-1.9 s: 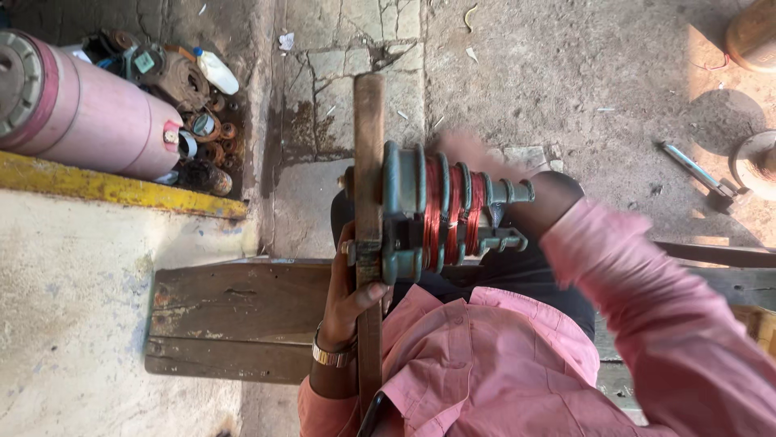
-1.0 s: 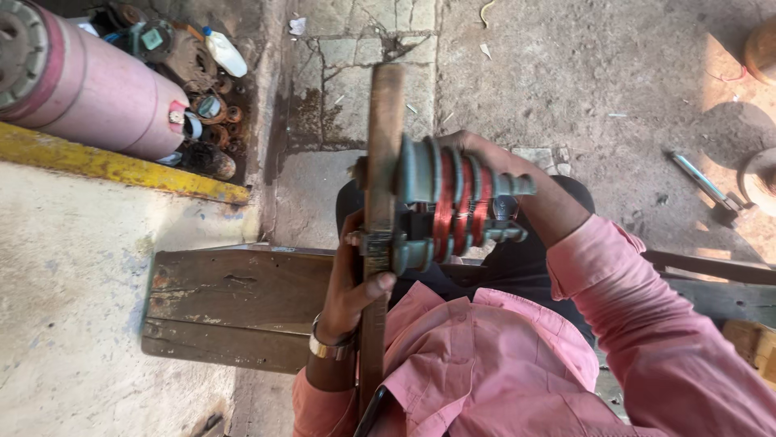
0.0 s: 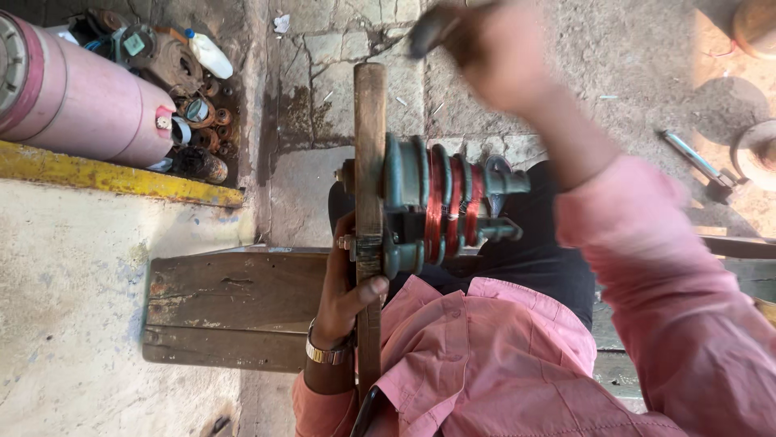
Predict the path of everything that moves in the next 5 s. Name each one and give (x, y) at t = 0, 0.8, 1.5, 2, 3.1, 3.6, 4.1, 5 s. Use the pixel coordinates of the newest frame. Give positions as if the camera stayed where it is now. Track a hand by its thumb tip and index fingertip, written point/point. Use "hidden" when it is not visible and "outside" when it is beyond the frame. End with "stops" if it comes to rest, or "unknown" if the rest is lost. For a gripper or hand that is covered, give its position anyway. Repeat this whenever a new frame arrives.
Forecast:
stepped coil winding form with wooden handle and copper coils: (412, 204) (402, 206) (389, 193) (390, 197) (402, 201) (389, 196) (394, 206) (380, 195)
small dark cloth scrap: (428, 32) (398, 117) (466, 197) (415, 311) (446, 123) (425, 324) (422, 325) (416, 326)
left hand: (383, 277)/(364, 207) (374, 280)/(357, 210) (369, 267)/(349, 206) (366, 269)/(349, 207) (375, 276)/(356, 208) (365, 270)/(348, 208) (370, 285)/(354, 213) (360, 271)/(343, 206)
right hand: (429, 12)/(393, 38) (414, 110)/(400, 113) (498, 185)/(474, 194) (432, 309)/(440, 306) (462, 133)/(448, 130) (446, 309)/(442, 306) (401, 207)/(392, 207) (434, 311)/(434, 304)

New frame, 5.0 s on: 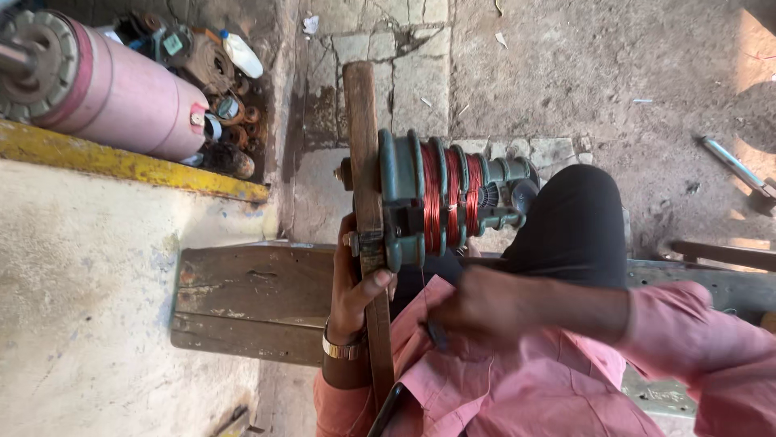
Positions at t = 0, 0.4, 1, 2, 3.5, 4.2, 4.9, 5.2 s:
stepped coil winding form with wooden handle and copper coils: (407, 202) (434, 212) (410, 203) (404, 206) (434, 212) (401, 212) (404, 215) (412, 212)
small dark cloth scrap: (436, 334) (462, 147) (488, 141) (491, 327) (439, 138) hidden hidden (456, 356)
left hand: (387, 274)/(370, 211) (407, 287)/(390, 214) (395, 265)/(371, 215) (383, 277)/(367, 218) (406, 279)/(389, 216) (382, 283)/(366, 220) (386, 287)/(367, 220) (388, 279)/(368, 219)
right hand: (455, 320)/(455, 312) (482, 146)/(471, 139) (515, 138)/(505, 128) (509, 312)/(508, 310) (458, 140)/(446, 136) (415, 255)/(415, 255) (420, 225)/(421, 220) (478, 338)/(481, 330)

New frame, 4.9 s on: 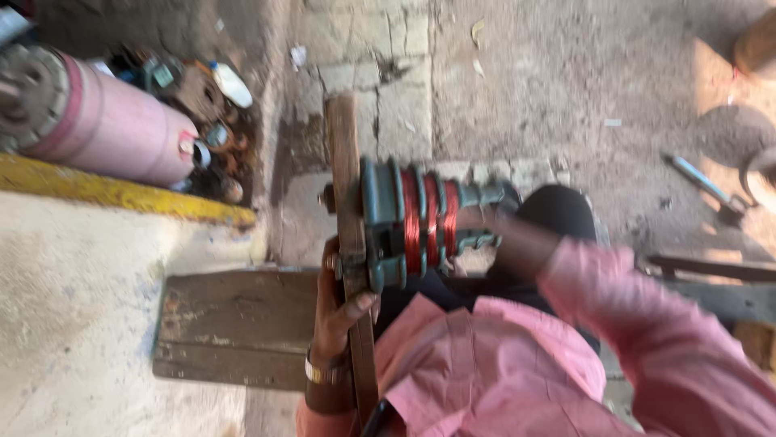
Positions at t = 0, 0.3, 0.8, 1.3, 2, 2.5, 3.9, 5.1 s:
stepped coil winding form with wooden handle and copper coils: (390, 225) (398, 221) (395, 223) (407, 225) (393, 214) (386, 225) (422, 238) (399, 220)
small dark cloth scrap: hidden (443, 362) (456, 280) (470, 188) (452, 97) hidden hidden (422, 331)
left hand: (373, 294)/(356, 230) (375, 286)/(356, 229) (372, 296)/(358, 231) (385, 294)/(366, 229) (382, 274)/(356, 226) (370, 290)/(352, 234) (387, 309)/(375, 240) (372, 290)/(358, 231)
right hand: (409, 235)/(410, 230) (465, 344)/(468, 336) (410, 235)/(406, 238) (490, 179)/(476, 180) (468, 101)/(464, 88) (418, 138)/(407, 140) unknown

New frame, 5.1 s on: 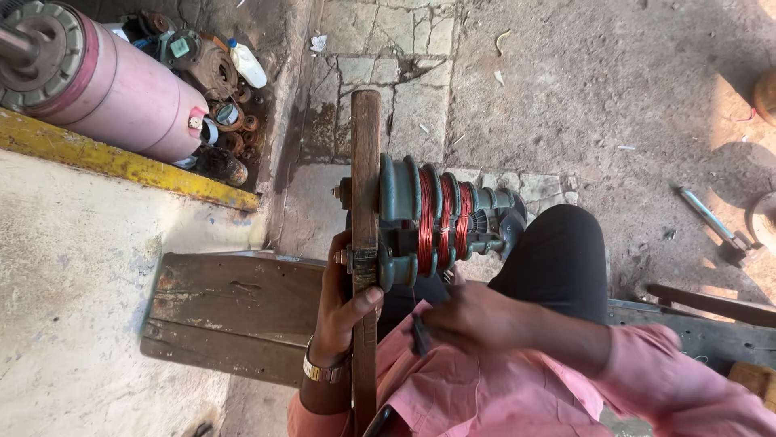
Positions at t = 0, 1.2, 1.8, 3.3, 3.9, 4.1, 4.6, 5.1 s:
stepped coil winding form with wooden handle and copper coils: (406, 222) (415, 227) (410, 224) (410, 231) (441, 238) (415, 231) (421, 227) (426, 229)
small dark cloth scrap: (420, 335) (486, 183) (456, 369) (426, 349) (427, 322) (427, 313) (452, 338) (494, 147)
left hand: (376, 290)/(363, 230) (386, 297)/(371, 230) (383, 292)/(368, 230) (382, 299)/(364, 238) (400, 304)/(393, 240) (391, 290)/(379, 231) (391, 285)/(380, 233) (393, 295)/(386, 236)
right hand: (433, 335)/(439, 332) (529, 175)/(509, 169) (474, 365)/(480, 358) (442, 349)/(442, 349) (440, 178)/(435, 184) (443, 304)/(444, 301) (464, 343)/(469, 334) (523, 160)/(517, 154)

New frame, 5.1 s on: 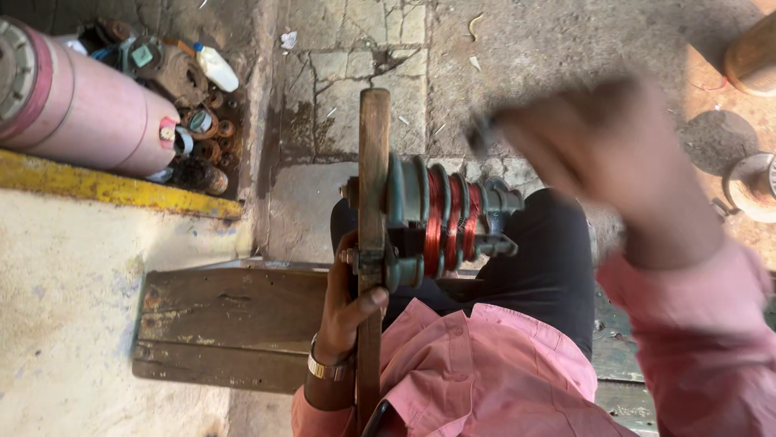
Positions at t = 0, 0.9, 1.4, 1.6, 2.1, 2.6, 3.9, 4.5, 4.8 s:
stepped coil winding form with wooden handle and copper coils: (412, 222) (414, 221) (409, 211) (425, 222) (420, 219) (370, 216) (400, 219) (400, 213) (412, 225)
small dark cloth scrap: (479, 134) (435, 109) (458, 334) (457, 162) (438, 138) (482, 205) (474, 221) (446, 340) (472, 155)
left hand: (380, 293)/(372, 231) (384, 293)/(373, 226) (379, 281)/(368, 218) (391, 290)/(383, 222) (390, 286)/(373, 223) (360, 279)/(339, 233) (374, 293)/(358, 224) (376, 286)/(358, 220) (384, 295)/(366, 225)
right hand: (510, 146)/(503, 140) (443, 121)/(443, 129) (485, 316)/(483, 309) (500, 158)/(489, 165) (451, 139)/(439, 138) (484, 193)/(480, 167) (512, 212)/(488, 213) (460, 321)/(452, 318) (511, 162)/(491, 155)

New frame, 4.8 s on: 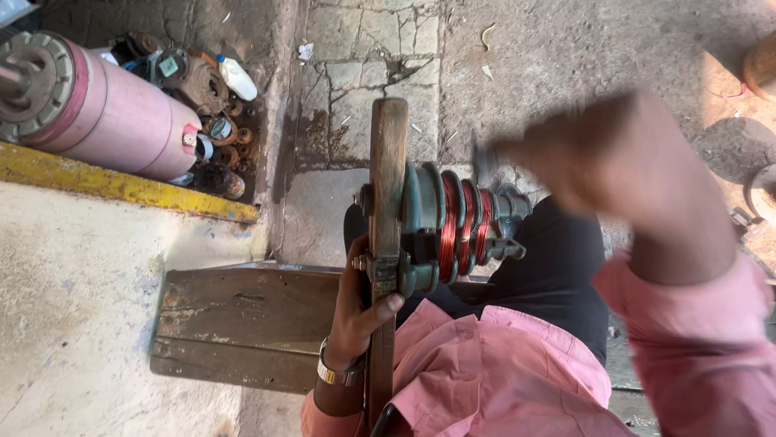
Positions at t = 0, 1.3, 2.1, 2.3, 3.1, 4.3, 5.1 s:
stepped coil winding form with wooden handle and copper coils: (424, 231) (411, 220) (418, 229) (418, 224) (414, 225) (416, 229) (411, 234)
small dark cloth scrap: (483, 163) (433, 349) (417, 323) (480, 373) (483, 342) hidden hidden
left hand: (398, 298)/(380, 231) (387, 287)/(370, 226) (391, 297)/(380, 231) (392, 290)/(377, 229) (387, 290)/(375, 236) (391, 299)/(376, 231) (390, 297)/(376, 232)
right hand: (520, 169)/(500, 162) (445, 347)/(446, 337) (435, 314)/(431, 306) (505, 365)/(519, 355) (517, 320)/(488, 306) (423, 241)/(427, 242) (427, 172)/(416, 176)

